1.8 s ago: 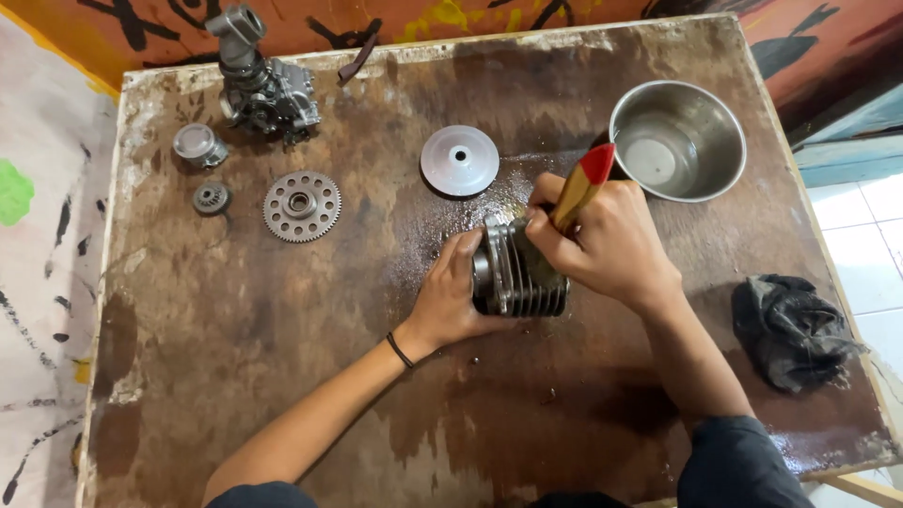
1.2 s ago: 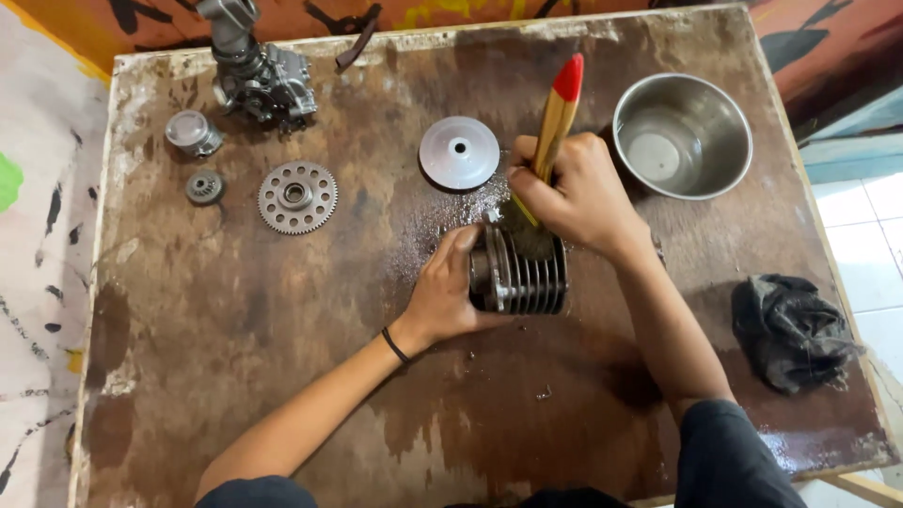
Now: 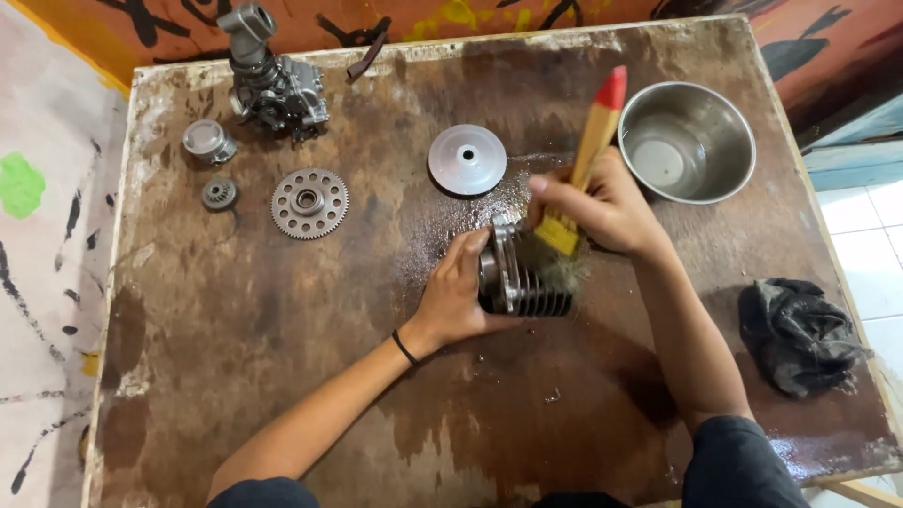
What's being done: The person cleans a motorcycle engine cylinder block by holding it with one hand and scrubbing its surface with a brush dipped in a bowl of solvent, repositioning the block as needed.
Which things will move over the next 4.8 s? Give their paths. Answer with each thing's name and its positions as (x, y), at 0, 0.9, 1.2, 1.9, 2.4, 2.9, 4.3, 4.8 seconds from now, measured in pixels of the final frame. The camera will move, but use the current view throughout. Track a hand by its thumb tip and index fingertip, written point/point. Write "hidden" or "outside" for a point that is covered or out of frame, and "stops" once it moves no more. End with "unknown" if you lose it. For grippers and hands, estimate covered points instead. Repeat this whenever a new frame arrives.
wooden paintbrush with red tip: (581, 176) (580, 169) (584, 168) (571, 202) (533, 260) (528, 238) (530, 267) (541, 186)
right hand: (530, 191)/(536, 221) (530, 177)/(534, 216) (534, 172)/(535, 209) (516, 198)/(519, 218) (489, 259)/(519, 259) (477, 248)/(501, 240) (484, 281)/(513, 267) (489, 194)/(498, 201)

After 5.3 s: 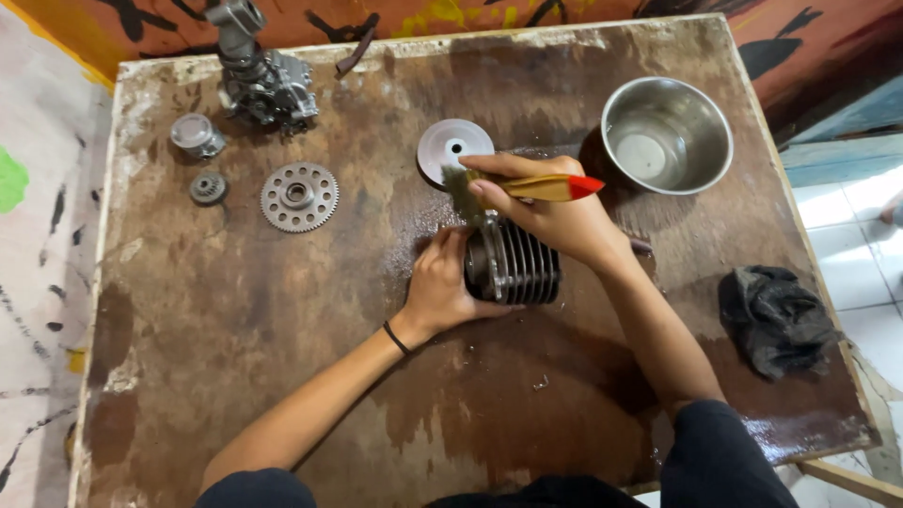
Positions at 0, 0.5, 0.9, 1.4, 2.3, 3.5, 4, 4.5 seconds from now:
wooden paintbrush with red tip: (525, 188) (517, 195) (551, 206) (552, 274) (528, 249) (524, 255) (494, 295) (526, 259)
left hand: (516, 307)/(471, 229) (521, 309)/(475, 231) (515, 307)/(477, 231) (516, 305)/(479, 227) (512, 308)/(473, 224) (515, 310)/(477, 221) (487, 283)/(473, 226) (508, 312)/(474, 227)
right hand: (475, 196)/(470, 167) (488, 206)/(471, 179) (514, 219)/(495, 180) (524, 290)/(503, 255) (509, 272)/(497, 250) (508, 267)/(493, 239) (503, 291)/(482, 259) (514, 255)/(497, 231)

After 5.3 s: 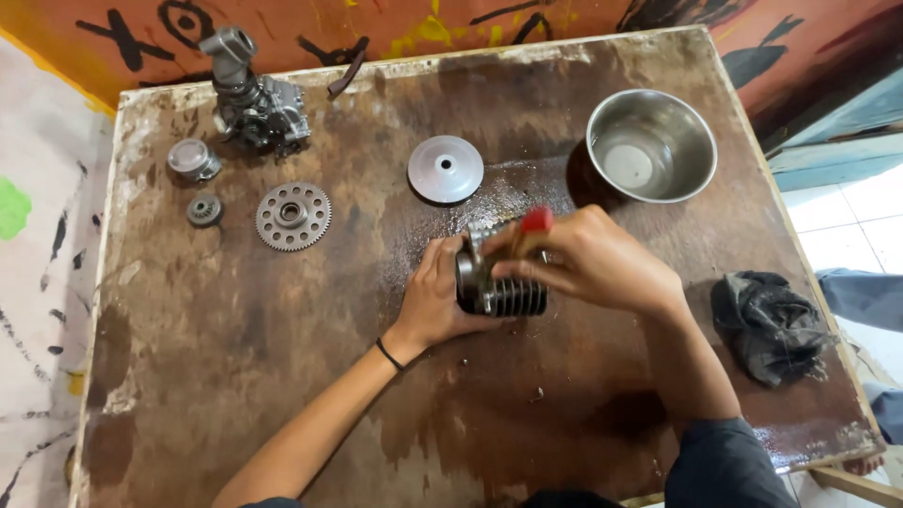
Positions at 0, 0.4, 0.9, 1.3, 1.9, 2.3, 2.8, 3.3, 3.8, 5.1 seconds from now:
wooden paintbrush with red tip: (514, 251) (517, 261) (513, 275) (517, 275) (515, 268) (525, 248) (537, 237) (558, 225) (552, 265) (553, 257)
right hand: (504, 277)/(493, 254) (505, 287)/(497, 266) (505, 292)/(496, 272) (509, 290)/(497, 271) (508, 287)/(497, 268) (512, 274)/(500, 258) (517, 264)/(503, 248) (531, 269)/(519, 252) (534, 297)/(516, 275) (523, 291)/(520, 273)

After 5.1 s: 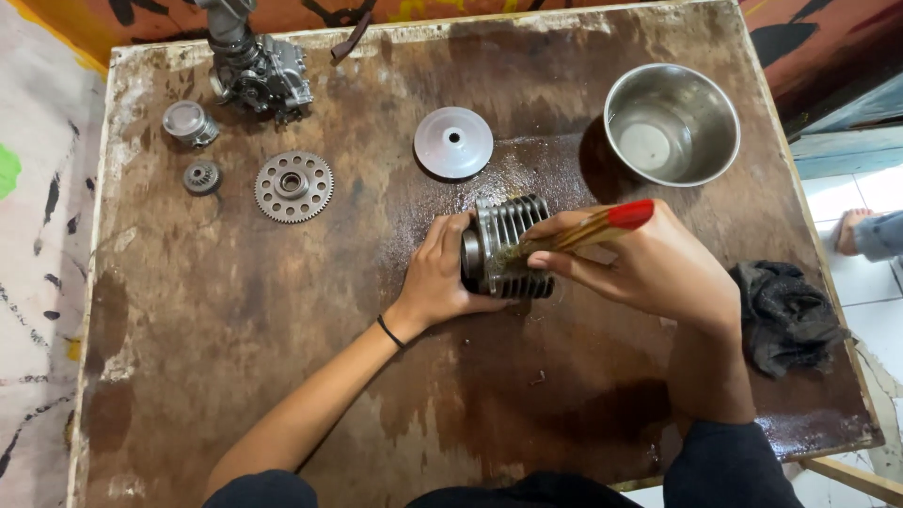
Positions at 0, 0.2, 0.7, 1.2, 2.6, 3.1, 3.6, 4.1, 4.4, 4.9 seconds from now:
wooden paintbrush with red tip: (570, 238) (559, 251) (561, 247) (583, 223) (517, 201) (540, 190) (534, 189) (531, 235) (517, 225) (526, 205)
right hand: (537, 273)/(534, 253) (535, 279)/(532, 257) (536, 277)/(527, 261) (545, 259)/(532, 243) (508, 214)/(501, 197) (517, 209)/(506, 198) (513, 205)/(507, 202) (495, 240)/(485, 223) (492, 234)/(484, 215) (500, 223)/(492, 210)

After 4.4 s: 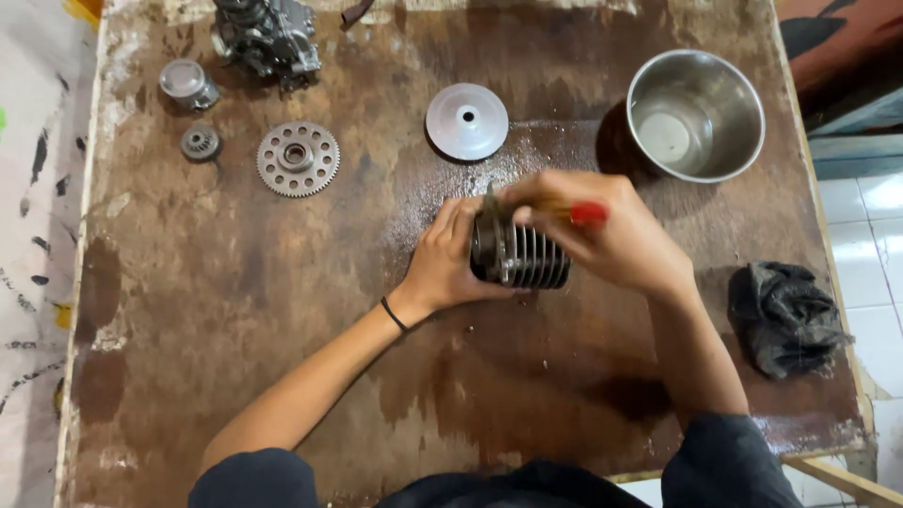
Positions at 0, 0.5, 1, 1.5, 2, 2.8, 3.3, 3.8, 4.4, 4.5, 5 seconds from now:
wooden paintbrush with red tip: (547, 212) (557, 191) (534, 215) (579, 206) (580, 219) (591, 170) (575, 220) (562, 244) (575, 222) (558, 249) (574, 220)
right hand: (520, 219)/(512, 199) (527, 208)/(520, 194) (524, 214)/(526, 204) (544, 238)/(534, 226) (556, 238)/(545, 221) (560, 207)/(555, 194) (548, 244)/(546, 224) (543, 267)/(546, 249) (545, 256)/(544, 236) (546, 264)/(545, 250) (555, 250)/(555, 236)

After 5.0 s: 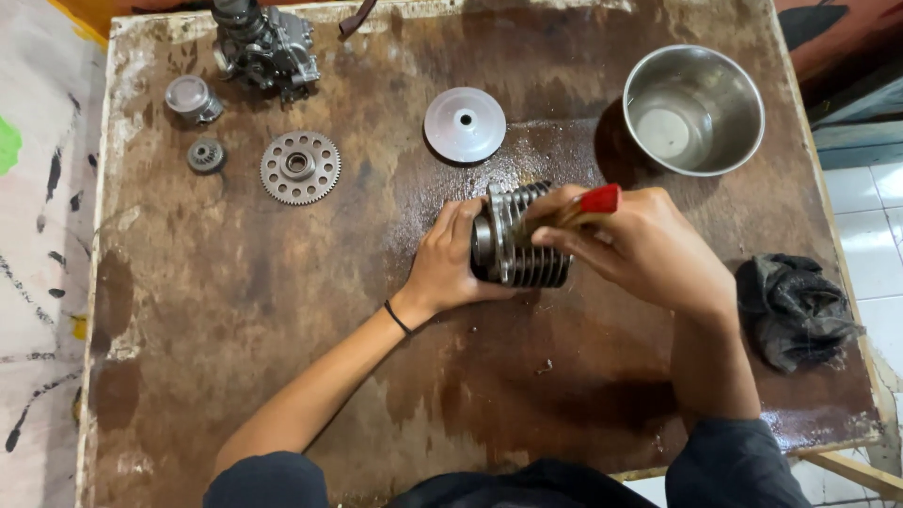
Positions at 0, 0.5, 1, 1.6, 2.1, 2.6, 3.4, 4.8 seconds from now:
wooden paintbrush with red tip: (563, 217) (568, 230) (550, 247) (554, 238) (582, 203) (534, 268) (544, 247) (575, 250)
right hand: (546, 248)/(545, 235) (542, 265)/(538, 247) (541, 268)/(536, 249) (539, 263)/(533, 243) (551, 243)/(540, 229) (532, 282)/(522, 263) (525, 282)/(520, 264) (554, 270)/(543, 257)

